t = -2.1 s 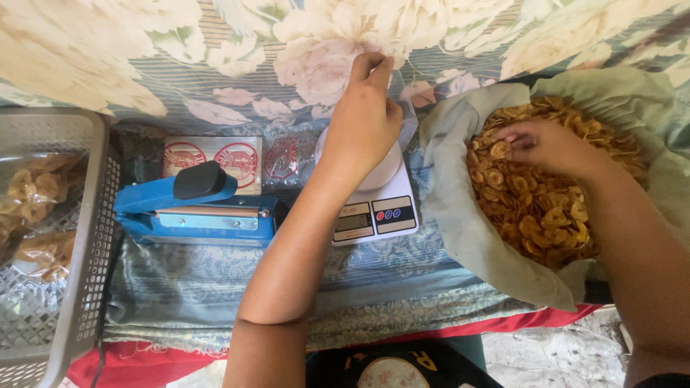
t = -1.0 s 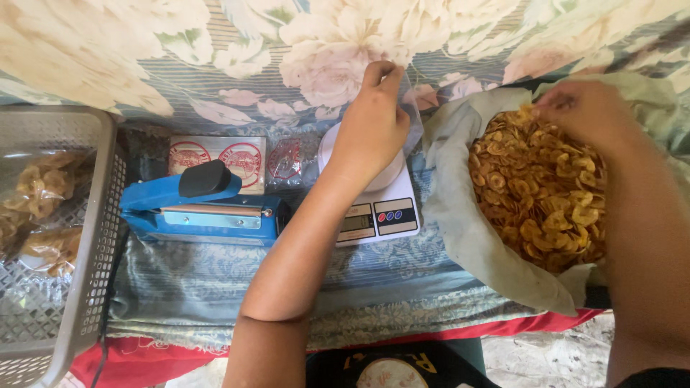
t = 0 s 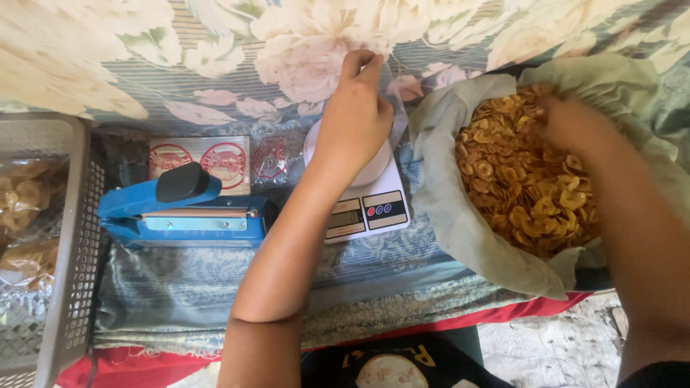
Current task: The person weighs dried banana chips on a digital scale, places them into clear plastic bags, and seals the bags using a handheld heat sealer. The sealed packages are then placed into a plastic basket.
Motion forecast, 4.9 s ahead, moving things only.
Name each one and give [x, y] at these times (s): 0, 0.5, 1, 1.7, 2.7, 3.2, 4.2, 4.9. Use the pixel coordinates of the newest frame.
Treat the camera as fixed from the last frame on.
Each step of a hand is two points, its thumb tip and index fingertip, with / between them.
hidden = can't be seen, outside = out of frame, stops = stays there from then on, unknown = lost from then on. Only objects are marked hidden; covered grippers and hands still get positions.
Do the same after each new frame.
right hand: [527, 127]/[539, 88] [535, 121]/[521, 103] [530, 136]/[524, 121] [505, 121]/[504, 114] [499, 139]/[488, 131] [475, 91]/[466, 67] [531, 144]/[520, 131] [510, 141]/[506, 136]

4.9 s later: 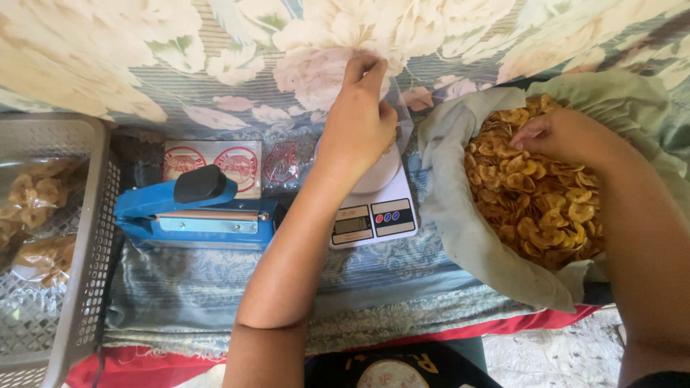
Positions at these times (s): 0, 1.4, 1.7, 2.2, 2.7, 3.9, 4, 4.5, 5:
clear plastic bag: [400, 113] [405, 113] [406, 115] [403, 117] [393, 108] [415, 123] stops
banana chip: hidden [469, 103] [423, 93] hidden hidden hidden hidden hidden hidden
left hand: [380, 107]/[383, 64] [390, 115]/[393, 70] [392, 114]/[396, 68] [393, 102]/[389, 62] [374, 99]/[376, 53] [398, 117]/[402, 77] [395, 115]/[399, 73] [393, 111]/[396, 64] [398, 117]/[402, 72]
right hand: [517, 148]/[513, 143] [483, 99]/[475, 78] [433, 87]/[420, 72] [397, 88]/[403, 80] [488, 51]/[477, 59] [430, 88]/[425, 67] [470, 70]/[463, 60] [536, 123]/[532, 113] [529, 107]/[521, 89]

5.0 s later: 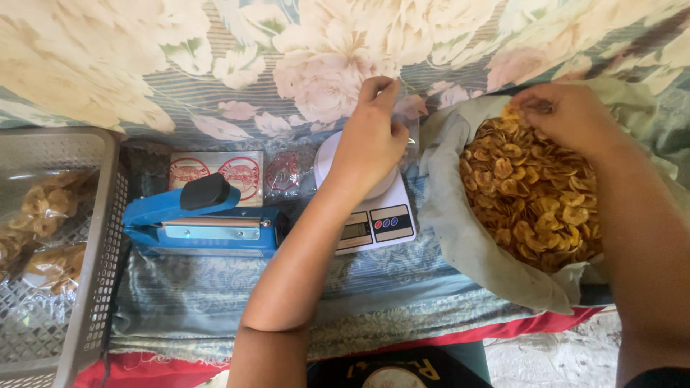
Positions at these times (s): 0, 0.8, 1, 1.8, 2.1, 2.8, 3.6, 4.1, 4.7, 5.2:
clear plastic bag: [408, 127] [398, 126] [394, 120] [401, 128] [395, 124] [406, 128] [391, 125] [396, 125] [404, 131] [392, 124]
left hand: [395, 125]/[398, 83] [382, 116]/[381, 72] [377, 116]/[377, 75] [390, 121]/[388, 79] [379, 117]/[377, 73] [393, 127]/[395, 85] [373, 114]/[371, 70] [380, 118]/[379, 74] [391, 128]/[394, 86] [375, 116]/[374, 72]
right hand: [522, 114]/[514, 98] [496, 114]/[498, 107] [516, 154]/[520, 144] [430, 95]/[443, 91] [497, 173]/[509, 161] [460, 96]/[454, 83] [519, 164]/[519, 152] [496, 158]/[495, 147] [418, 97]/[413, 79] [491, 162]/[490, 153]

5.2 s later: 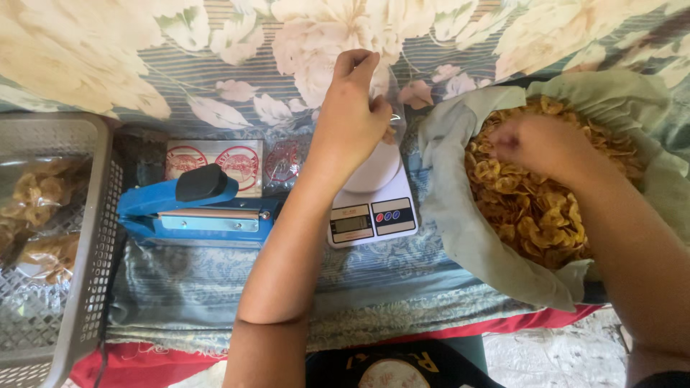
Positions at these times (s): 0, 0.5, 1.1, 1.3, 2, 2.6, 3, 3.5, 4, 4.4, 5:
clear plastic bag: [394, 111] [403, 114] [391, 112] [394, 114] [401, 121] [400, 118] [408, 120] [395, 113] [392, 114] [411, 122] [403, 118]
banana chip: hidden hidden hidden hidden hidden [475, 138] [435, 77] hidden hidden hidden hidden
banana chip: hidden hidden hidden hidden hidden hidden hidden hidden [506, 131] [459, 87] hidden
left hand: [377, 103]/[376, 57] [387, 110]/[389, 67] [374, 106]/[375, 62] [379, 106]/[380, 61] [388, 112]/[390, 69] [383, 114]/[385, 72] [393, 118]/[397, 76] [378, 107]/[378, 62] [377, 109]/[376, 64] [397, 119]/[399, 75] [387, 112]/[389, 68]
right hand: [493, 152]/[492, 144] [488, 105]/[489, 99] [463, 150]/[466, 139] [472, 177]/[470, 165] [430, 78]/[436, 64] [480, 138]/[485, 133] [442, 82]/[444, 60] [454, 83]/[455, 75] [506, 126]/[501, 118] [479, 83]/[464, 64] [565, 122]/[556, 115]

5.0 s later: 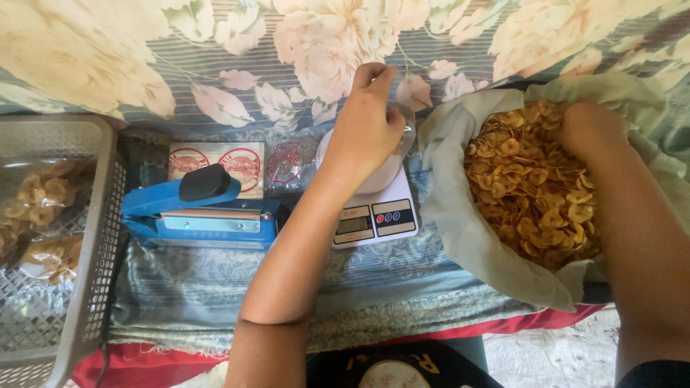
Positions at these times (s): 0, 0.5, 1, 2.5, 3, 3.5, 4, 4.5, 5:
banana chip: hidden hidden hidden hidden [518, 141] [421, 86] hidden hidden hidden
left hand: [390, 113]/[392, 69] [404, 122]/[407, 81] [394, 113]/[398, 70] [399, 119]/[402, 74] [397, 117]/[400, 73] [398, 117]/[400, 74] [381, 106]/[380, 62] [380, 101]/[382, 56] [397, 118]/[402, 76]
right hand: [562, 126]/[553, 119] [442, 91]/[434, 73] [543, 105]/[549, 101] [545, 123]/[534, 112] [521, 141]/[519, 132] [424, 86]/[422, 67] [480, 137]/[484, 131] [544, 147]/[536, 137] [430, 90]/[421, 75]

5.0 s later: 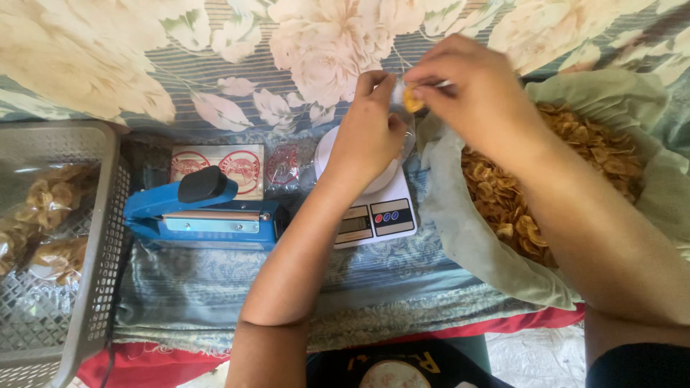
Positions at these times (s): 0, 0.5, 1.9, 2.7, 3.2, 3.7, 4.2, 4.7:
clear plastic bag: [405, 125] [392, 126] [377, 128] [377, 133] [368, 131] [372, 144] [362, 158] [378, 164]
left hand: [390, 120]/[394, 77] [370, 110]/[378, 96] [359, 112]/[369, 103] [364, 113]/[379, 101] [335, 108]/[356, 99] [361, 144]/[369, 140] [345, 121]/[351, 115] [372, 142]/[376, 134]
right hand: [420, 92]/[411, 77] [406, 129]/[412, 124] [510, 166]/[512, 159] [395, 114]/[377, 96] [393, 120]/[394, 119] [409, 152]/[394, 147] [410, 178]/[396, 178] [501, 147]/[494, 137]

